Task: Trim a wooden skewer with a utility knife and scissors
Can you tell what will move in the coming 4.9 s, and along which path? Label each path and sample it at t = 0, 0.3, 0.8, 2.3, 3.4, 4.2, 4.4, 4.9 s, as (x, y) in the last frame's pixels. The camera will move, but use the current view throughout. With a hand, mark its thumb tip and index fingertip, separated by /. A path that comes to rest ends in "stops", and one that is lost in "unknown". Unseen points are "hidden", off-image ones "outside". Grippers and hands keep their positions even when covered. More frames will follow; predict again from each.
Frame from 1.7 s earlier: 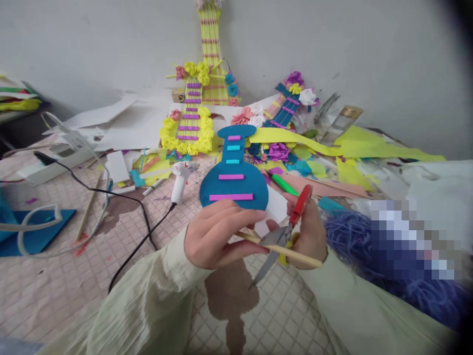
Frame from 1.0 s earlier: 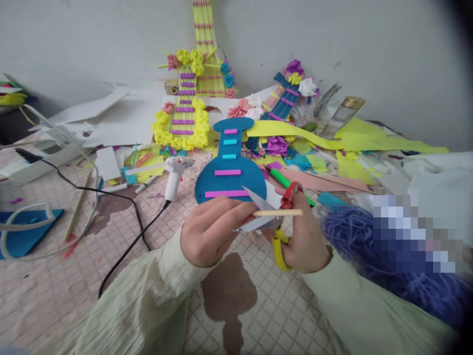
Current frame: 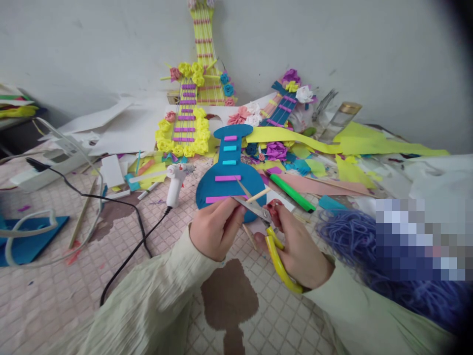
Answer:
wooden skewer: (248, 200) (248, 201) (248, 202) (246, 199) (251, 200) (252, 204) stops
left hand: (243, 210)/(248, 209) (242, 210)/(248, 214) (241, 210)/(242, 226) (241, 207)/(237, 220) (244, 214)/(253, 211) (244, 215)/(252, 213) (245, 218)/(252, 217) (245, 217)/(246, 231)
right hand: (258, 239)/(264, 218) (258, 239)/(263, 218) (257, 240)/(261, 214) (262, 241)/(264, 227) (258, 243)/(264, 229) (258, 244)/(259, 221) (253, 245)/(258, 218) (256, 244)/(263, 220)

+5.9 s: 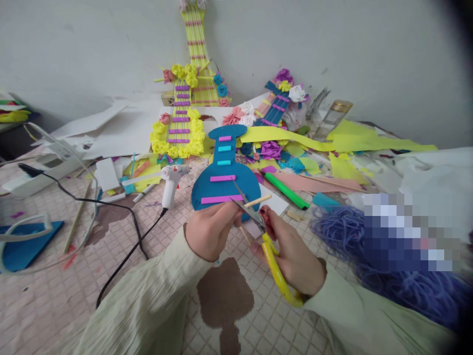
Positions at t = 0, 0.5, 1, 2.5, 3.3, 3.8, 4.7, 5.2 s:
wooden skewer: (246, 205) (247, 207) (245, 205) (246, 207) (245, 207) (247, 209) (244, 218) (240, 215)
left hand: (237, 213)/(239, 224) (236, 214)/(239, 222) (242, 215)/(240, 217) (241, 215)/(238, 229) (241, 216)/(238, 225) (240, 218)/(246, 224) (258, 236)/(253, 217) (250, 228)/(247, 215)
right hand: (252, 245)/(254, 220) (255, 247)/(256, 226) (255, 247)/(259, 229) (250, 246)/(255, 226) (255, 247)/(255, 225) (256, 243)/(256, 217) (257, 247)/(260, 229) (250, 255)/(256, 211)

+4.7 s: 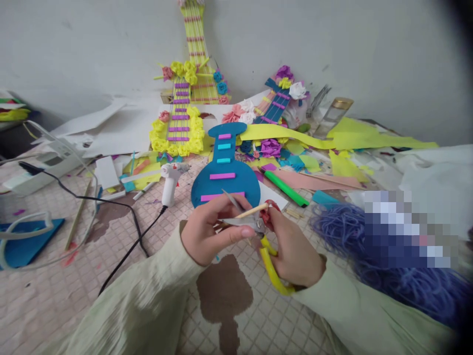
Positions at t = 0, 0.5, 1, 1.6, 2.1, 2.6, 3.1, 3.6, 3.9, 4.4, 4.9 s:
scissors with red and yellow handles: (263, 234) (260, 229) (264, 228) (264, 230) (262, 222) (263, 224) (264, 224) (266, 231) stops
wooden skewer: (242, 215) (238, 211) (245, 223) (244, 223) (242, 202) stops
left hand: (256, 232)/(251, 213) (248, 224)/(245, 211) (263, 247)/(254, 217) (264, 245)/(252, 221) (234, 212)/(240, 204) (234, 211)/(243, 209) (237, 213)/(246, 210) (236, 216)/(242, 212) (237, 213)/(239, 212) (237, 212)/(240, 210) (236, 211)/(239, 223)
right hand: (256, 244)/(259, 226) (249, 252)/(255, 209) (256, 236)/(262, 199) (252, 236)/(255, 210) (251, 232)/(256, 206) (251, 234)/(256, 207) (253, 234)/(257, 208) (259, 245)/(260, 226) (256, 242)/(256, 222) (254, 247)/(258, 231) (255, 243)/(255, 217)

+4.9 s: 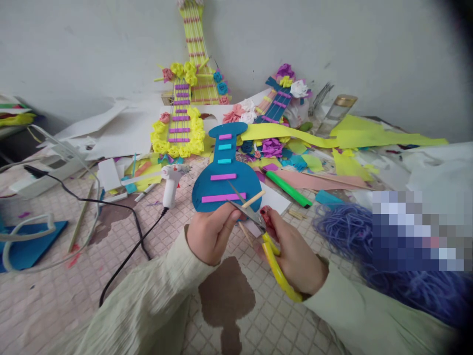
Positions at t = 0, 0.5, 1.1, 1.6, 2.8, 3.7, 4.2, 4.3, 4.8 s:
left hand: (237, 213)/(240, 226) (236, 213)/(237, 218) (240, 217)/(244, 212) (237, 212)/(236, 235) (236, 212)/(245, 205) (235, 209)/(240, 225) (238, 213)/(242, 222) (237, 213)/(243, 222) (240, 213)/(244, 227)

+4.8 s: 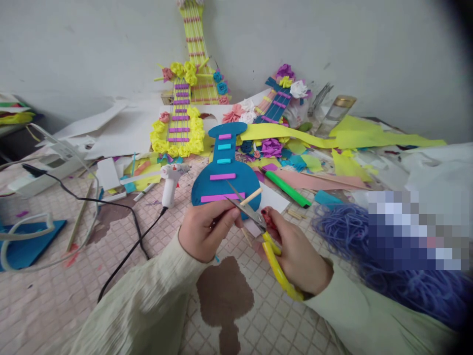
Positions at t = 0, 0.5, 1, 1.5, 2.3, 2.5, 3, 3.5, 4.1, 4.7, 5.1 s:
wooden skewer: (242, 204) (241, 204) (242, 205) (243, 206) (245, 207) (245, 208) (245, 207) (246, 207) (247, 208) (247, 207) (218, 182)
left hand: (239, 212)/(243, 226) (236, 213)/(240, 228) (239, 215)/(241, 221) (237, 215)/(241, 213) (240, 218)/(245, 231) (237, 217)/(242, 229) (239, 217)/(244, 212) (239, 218)/(244, 211) (240, 218)/(248, 222) (237, 219)/(245, 221) (213, 191)/(222, 192)

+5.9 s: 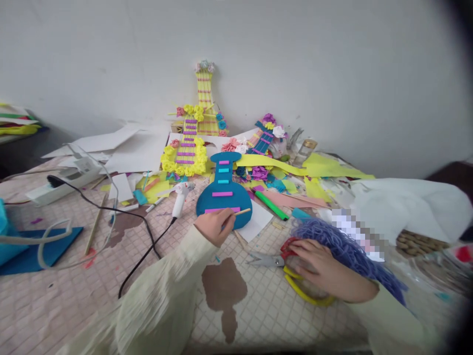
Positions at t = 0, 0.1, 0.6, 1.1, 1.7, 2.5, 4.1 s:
scissors with red and yellow handles: (285, 263) (288, 266) (313, 289) (313, 289) (313, 289) (313, 289) (301, 259)
wooden skewer: (236, 214) (240, 218) (250, 230) (240, 229) (235, 232) (232, 240) (227, 183)
left hand: (234, 217)/(235, 219) (239, 222)/(238, 224) (246, 236)/(245, 237) unknown
right hand: (300, 265)/(290, 252) (295, 248)/(285, 238) (252, 235)/(254, 240) (239, 238)/(240, 230) (235, 240)/(236, 234) (265, 240)/(252, 246) (304, 268)/(293, 249)

